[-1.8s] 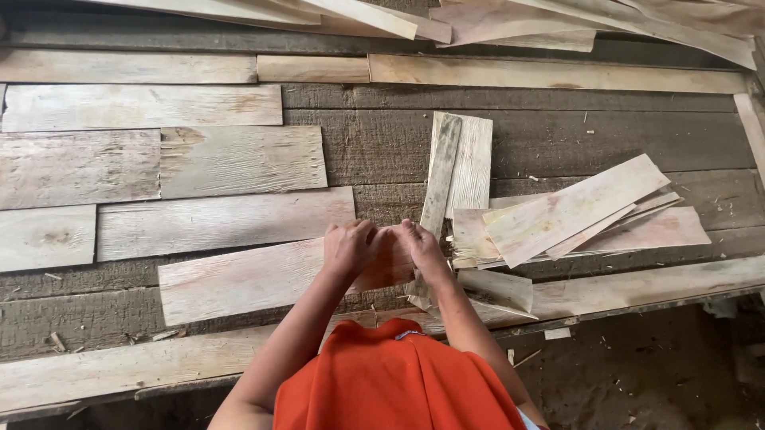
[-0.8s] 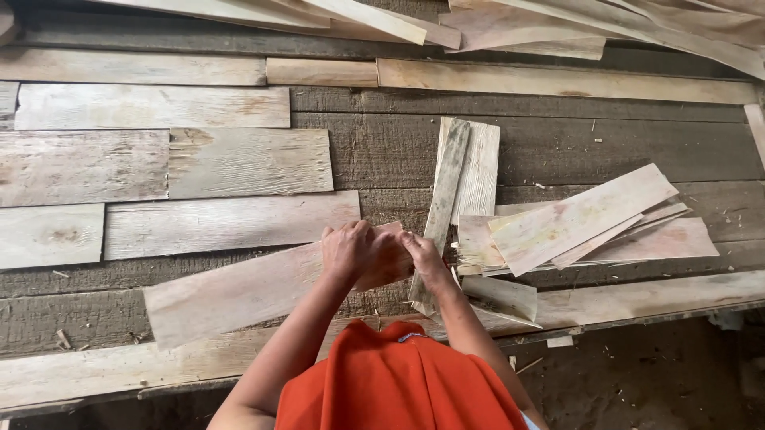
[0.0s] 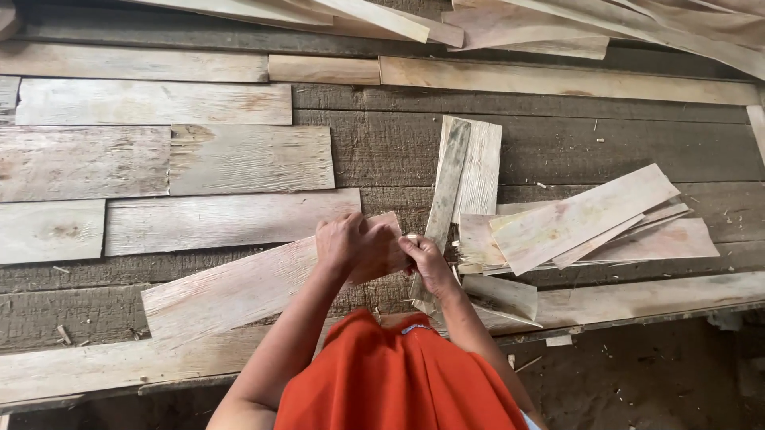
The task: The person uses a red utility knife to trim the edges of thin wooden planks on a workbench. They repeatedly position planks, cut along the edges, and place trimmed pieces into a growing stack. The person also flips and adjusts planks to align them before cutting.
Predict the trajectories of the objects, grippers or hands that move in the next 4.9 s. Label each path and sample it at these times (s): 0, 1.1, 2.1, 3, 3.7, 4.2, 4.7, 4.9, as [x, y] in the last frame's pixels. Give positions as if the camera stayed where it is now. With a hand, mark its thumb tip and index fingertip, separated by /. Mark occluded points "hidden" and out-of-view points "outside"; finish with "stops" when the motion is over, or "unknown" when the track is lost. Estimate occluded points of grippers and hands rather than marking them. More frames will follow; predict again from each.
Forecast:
pinkish veneer plank: [277, 279] [274, 278] [293, 186] [318, 151] [392, 111] [400, 107] [403, 97] [421, 86]
left hand: [380, 231]/[361, 233] [381, 229]/[369, 227] [388, 211]/[388, 220] [403, 168]/[410, 188] [388, 128]/[388, 145] [364, 141]/[363, 124] [370, 135]/[365, 100] [383, 109]/[375, 73]
right hand: [400, 239]/[405, 253] [397, 233]/[394, 237] [440, 202]/[437, 198] [436, 179]/[435, 174] [432, 132]/[434, 137] [435, 124]/[437, 130] [436, 112]/[438, 117] [461, 98]/[462, 99]

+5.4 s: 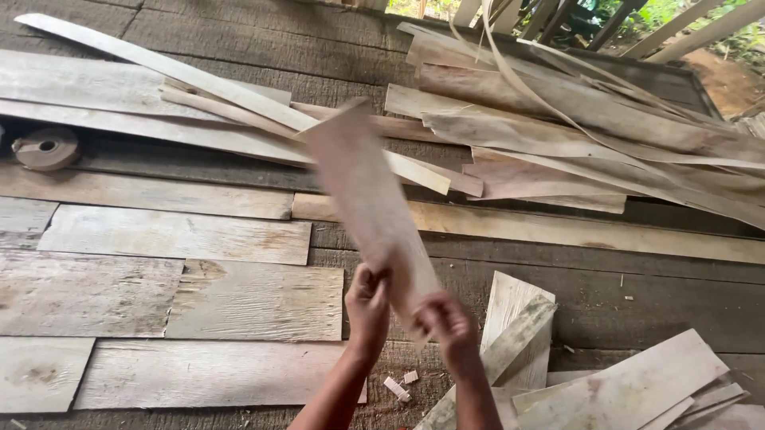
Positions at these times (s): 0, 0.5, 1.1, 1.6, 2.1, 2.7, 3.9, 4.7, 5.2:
pinkish veneer plank: [377, 215] [400, 261] [409, 252] [407, 250] stops
left hand: [390, 277]/[390, 287] [411, 289]/[411, 295] [351, 281]/[333, 261] [352, 280]/[325, 263] [352, 279]/[323, 262] [354, 280]/[323, 262] [347, 280]/[329, 265] [349, 276]/[333, 261] [380, 272]/[371, 249]
right hand: [429, 310]/[423, 311] [429, 286]/[428, 289] [434, 270]/[440, 273] [432, 268]/[438, 273] [429, 265]/[433, 276] [437, 267]/[430, 281] [395, 272]/[393, 257] stops

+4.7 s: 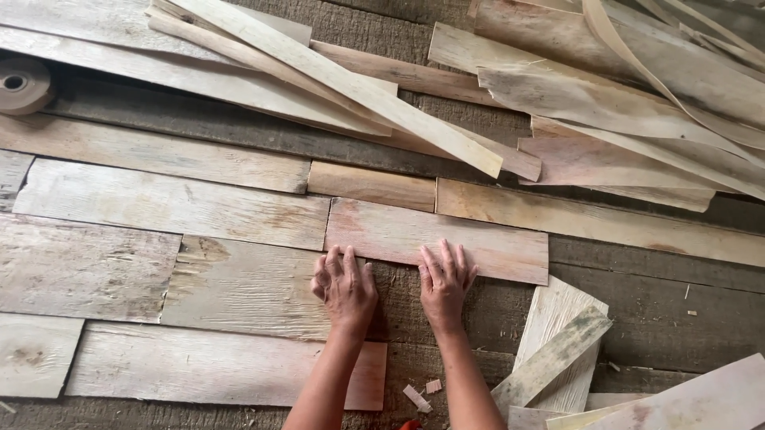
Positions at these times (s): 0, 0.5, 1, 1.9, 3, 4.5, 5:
left hand: [370, 268]/[352, 249] [406, 267]/[398, 239] stops
right hand: [420, 266]/[422, 249] [421, 267]/[422, 247] [425, 266]/[431, 248] [435, 231]/[446, 206] [439, 222]/[443, 202] [448, 273]/[456, 259] [449, 272]/[457, 258]

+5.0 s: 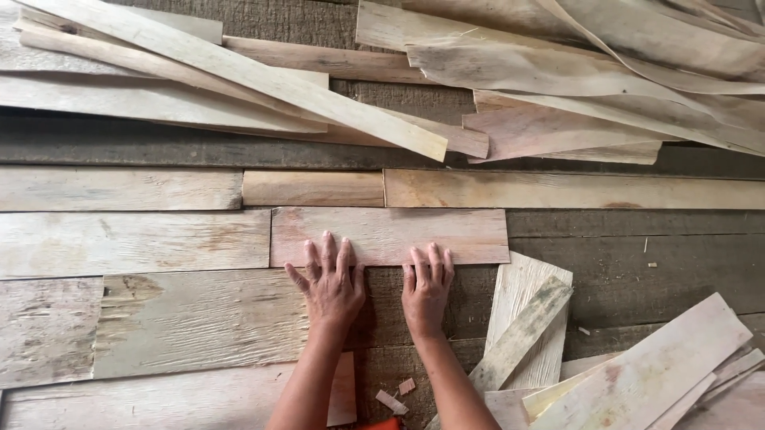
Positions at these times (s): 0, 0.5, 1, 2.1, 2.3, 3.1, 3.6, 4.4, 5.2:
red utility knife: outside outside outside outside outside outside outside [379, 407] [365, 358]
narrow gray-stained wooden strip: [502, 355] [502, 355] [502, 355] [502, 355] [502, 355] [479, 362] [480, 360] [489, 361] [489, 361]
small oblong wood scrap: [391, 403] [391, 403] [391, 403] [387, 396] [387, 398] [376, 425] [375, 428] outside outside
left hand: [364, 269]/[347, 242] [363, 270]/[347, 243] [363, 276]/[342, 246] outside outside outside/[416, 425] outside outside/[296, 409] [274, 399]/[249, 369]
right hand: [407, 266]/[413, 250] [406, 265]/[414, 248] [404, 269]/[413, 253] [393, 416]/[401, 397] [392, 408]/[400, 404] outside outside outside/[370, 419] [343, 386]/[350, 361]

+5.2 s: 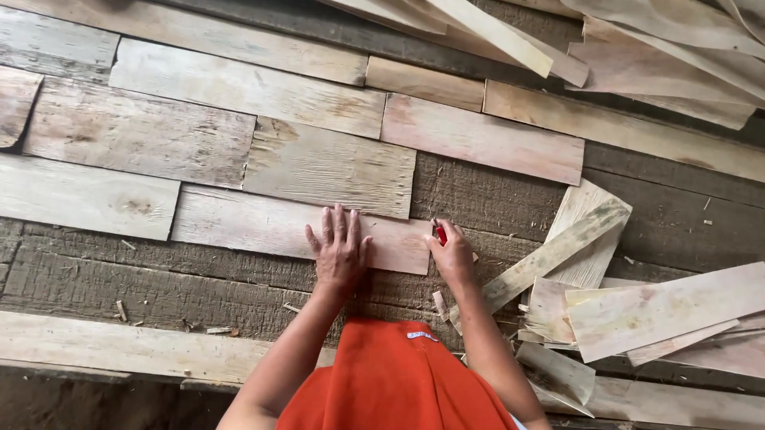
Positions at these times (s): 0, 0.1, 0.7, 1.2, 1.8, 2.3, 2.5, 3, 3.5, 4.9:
red utility knife: [439, 234] [439, 234] [438, 235] [438, 234] [438, 236] [437, 236] [438, 236] [437, 237] [452, 264] [579, 332]
narrow gray-stained wooden strip: [540, 263] [540, 263] [540, 263] [540, 263] [540, 263] [540, 263] [540, 263] [540, 263] [540, 263] [559, 271]
left hand: [371, 239]/[355, 212] [370, 238]/[355, 211] [369, 237]/[355, 210] [367, 238]/[355, 211] [366, 238]/[354, 211] [370, 237]/[359, 208] [386, 231]/[382, 204] [393, 228]/[390, 201] [431, 279]/[439, 250] [509, 320]/[536, 290]
right hand: [424, 243]/[432, 227] [424, 243]/[432, 226] [424, 242]/[434, 226] [425, 242]/[435, 228] [425, 241]/[435, 227] [425, 242]/[434, 228] [425, 242]/[435, 228] [425, 242]/[433, 228] [440, 263]/[447, 252] [567, 302]/[567, 302]

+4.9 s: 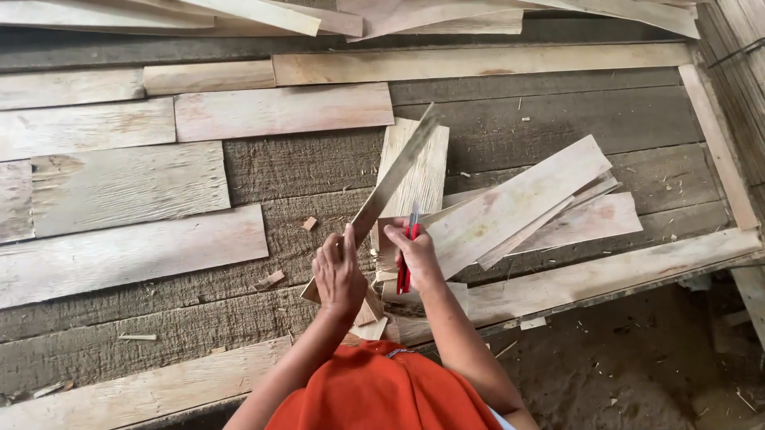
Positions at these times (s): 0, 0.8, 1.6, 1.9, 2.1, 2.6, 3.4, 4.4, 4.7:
red utility knife: [408, 251] [434, 256] [433, 250] [406, 248] [383, 258] [374, 261] [363, 258] [301, 250] [286, 247]
narrow gray-stained wooden strip: [375, 203] [435, 221] [445, 205] [412, 194] [373, 216] [361, 226] [342, 243] [300, 189] [287, 202]
short wide ridged veneer piece: [416, 179] [412, 175] [363, 139] [310, 178] [302, 195] [324, 228] [306, 220] [201, 229] [183, 250]
left hand: [345, 265]/[348, 226] [384, 205]/[376, 186] [341, 187]/[332, 175] [310, 203]/[326, 224] [297, 220]/[327, 236] [299, 243]/[322, 271] [296, 260]/[292, 254] [193, 259]/[202, 262] [214, 280]/[209, 273]
right hand: [386, 228]/[396, 229] [421, 233]/[430, 241] [423, 227]/[429, 236] [390, 231]/[396, 235] [367, 250]/[372, 246] [347, 243]/[363, 250] [342, 232]/[352, 243] [277, 250]/[293, 263] [263, 239]/[277, 247]

